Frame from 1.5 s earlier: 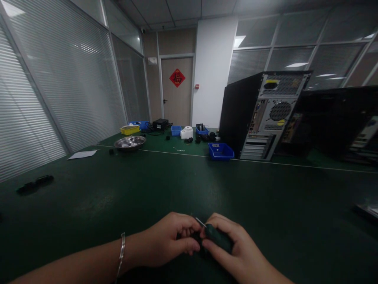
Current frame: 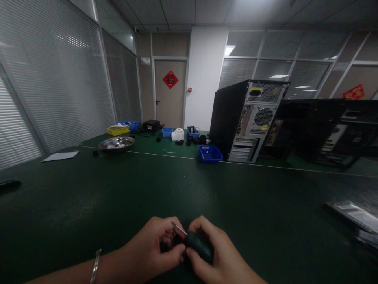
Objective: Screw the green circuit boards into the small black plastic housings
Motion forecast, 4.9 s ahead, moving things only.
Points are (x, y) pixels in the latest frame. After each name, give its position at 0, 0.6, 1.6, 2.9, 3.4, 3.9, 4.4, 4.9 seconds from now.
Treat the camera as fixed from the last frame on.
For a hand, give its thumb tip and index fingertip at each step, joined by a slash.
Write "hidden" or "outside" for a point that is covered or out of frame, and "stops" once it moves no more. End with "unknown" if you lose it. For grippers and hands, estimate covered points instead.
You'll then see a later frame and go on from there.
green-handled screwdriver: (197, 243) (200, 236) (198, 239) (198, 240) (198, 240) (199, 238) (201, 234) (200, 234)
small black plastic housing: (180, 241) (154, 183) (138, 171) (142, 171) (149, 176) (168, 202) (174, 208) (175, 214)
small green circuit board: hidden (155, 183) hidden hidden hidden (167, 203) (173, 210) (173, 214)
left hand: (186, 251)/(185, 246) (154, 182)/(152, 180) (137, 172)/(140, 169) (141, 174)/(143, 167) (149, 179)/(150, 173) (172, 207)/(176, 199) (173, 210)/(178, 204) (176, 221)/(181, 210)
right hand: (194, 254)/(190, 242) (191, 243)/(188, 235) (189, 249)/(184, 240) (189, 250)/(184, 242) (189, 252)/(184, 242) (191, 248)/(184, 230) (192, 237)/(183, 225) (191, 235)/(183, 222)

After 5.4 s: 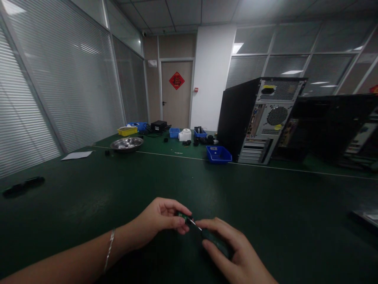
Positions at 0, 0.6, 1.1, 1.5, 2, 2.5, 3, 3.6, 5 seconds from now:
small black plastic housing: (185, 219) (184, 220) (184, 219) (184, 214) (186, 215) (184, 216) (185, 216) (184, 248) (188, 262)
small green circuit board: (184, 217) (182, 220) (182, 218) (184, 210) (185, 215) (184, 216) (184, 216) (187, 251) (207, 283)
left hand: (187, 222)/(191, 216) (184, 224)/(189, 216) (184, 223)/(189, 212) (185, 212)/(185, 205) (187, 215)/(193, 210) (189, 220)/(192, 214) (186, 217)/(190, 213) (193, 268)/(201, 259) outside/(196, 262)
right hand: (203, 240)/(193, 226) (203, 245)/(192, 231) (203, 248)/(192, 235) (206, 237)/(197, 221) (204, 238)/(194, 224) (205, 240)/(194, 225) (205, 237)/(195, 225) (207, 233)/(198, 220) (207, 258)/(205, 257)

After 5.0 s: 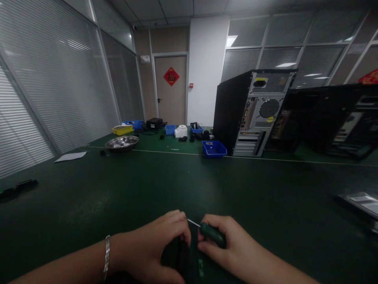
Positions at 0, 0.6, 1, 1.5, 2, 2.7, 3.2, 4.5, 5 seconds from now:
green-handled screwdriver: (209, 232) (204, 255) (211, 228) (211, 232) (207, 237) (208, 223) (211, 222) (210, 225) (207, 224)
small black plastic housing: (183, 251) (183, 213) (189, 233) (191, 235) (192, 237) (173, 193) (170, 189) (174, 200) (177, 206)
small green circuit board: (201, 268) (198, 265) (198, 233) (196, 236) (195, 239) (174, 194) (171, 189) hidden (177, 202)
left hand: outside/(190, 250) (185, 231)/(187, 204) (192, 263)/(194, 224) (197, 268)/(198, 229) (197, 269)/(197, 230) (177, 200)/(180, 190) (172, 194)/(176, 184) (176, 198)/(180, 201) (178, 203)/(188, 203)
right hand: (201, 246)/(200, 245) outside/(199, 270) (195, 243)/(197, 234) (194, 245)/(196, 239) (196, 248)/(194, 239) (200, 230)/(194, 218) (201, 225)/(195, 213) (200, 230)/(193, 223) (201, 227)/(192, 209)

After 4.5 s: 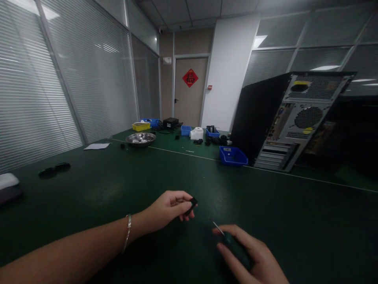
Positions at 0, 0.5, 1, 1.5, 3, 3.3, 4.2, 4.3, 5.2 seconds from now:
green-handled screwdriver: (232, 244) (228, 241) (225, 244) (227, 245) (227, 250) (227, 250) (228, 244) stops
small black plastic housing: (191, 206) (193, 213) (198, 219) (194, 219) (196, 222) (197, 223) (197, 220) (197, 220) (196, 216)
small green circuit board: hidden (193, 209) (198, 218) stops
left hand: (193, 204)/(197, 208) (195, 210)/(205, 212) (198, 216)/(208, 216) (201, 229)/(206, 218) (201, 230)/(206, 223) (201, 228)/(208, 222) (199, 235)/(200, 215) (199, 234)/(201, 212) (200, 223)/(207, 216)
right hand: (219, 246)/(211, 236) (221, 243)/(210, 220) (221, 250)/(209, 225) (221, 249)/(209, 225) (220, 253)/(208, 231) (222, 255)/(207, 232) (222, 248)/(209, 225) stops

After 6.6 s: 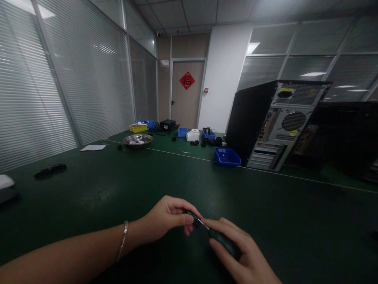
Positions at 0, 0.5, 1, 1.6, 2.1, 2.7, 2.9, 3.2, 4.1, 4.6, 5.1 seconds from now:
green-handled screwdriver: (219, 238) (223, 233) (222, 234) (216, 248) (215, 249) (221, 237) (222, 236) (220, 234) (226, 230) stops
small black plastic housing: (194, 219) (190, 218) (191, 232) (192, 224) (194, 221) (200, 234) (200, 234) (202, 232) (168, 178) (156, 168) (154, 169)
small green circuit board: (192, 215) (192, 212) (202, 253) (208, 254) (208, 254) (206, 236) (205, 234) (206, 233) (168, 179) (156, 167) hidden
left hand: (196, 220)/(202, 217) (194, 216)/(192, 209) (200, 259)/(207, 238) (196, 248)/(200, 221) (197, 242)/(201, 215) (210, 271)/(206, 230) (211, 270)/(204, 228) (212, 253)/(206, 227) (170, 178)/(171, 172) (158, 169)/(158, 162) (156, 166)/(157, 163)
right hand: (213, 242)/(201, 222) (216, 233)/(206, 215) (216, 236)/(206, 218) (215, 259)/(211, 248) (211, 264)/(207, 251) (206, 241)/(203, 231) (206, 241)/(202, 231) (207, 237)/(203, 232) (215, 230)/(208, 213) stops

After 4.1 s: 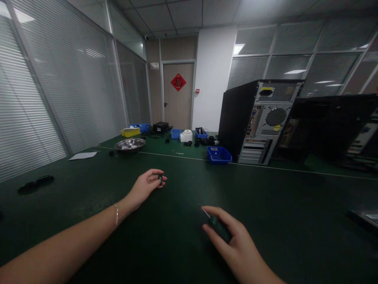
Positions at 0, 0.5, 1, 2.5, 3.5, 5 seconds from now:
green-handled screwdriver: (216, 225) (217, 225) (217, 226) (216, 226) (212, 222) (210, 230)
small black plastic housing: (160, 181) (149, 172) (147, 173) (149, 171) (184, 205) (183, 213)
small green circuit board: (161, 181) (149, 171) hidden hidden (182, 205) (183, 212)
left hand: (163, 180)/(163, 174) (150, 172)/(151, 165) (148, 169)/(150, 166) (149, 173)/(152, 164) (186, 215)/(193, 201) (185, 218)/(192, 211)
right hand: (205, 226)/(200, 210) (207, 226)/(200, 211) (206, 226)/(200, 212) (205, 226)/(199, 219) (206, 226)/(201, 211) (204, 233)/(194, 219)

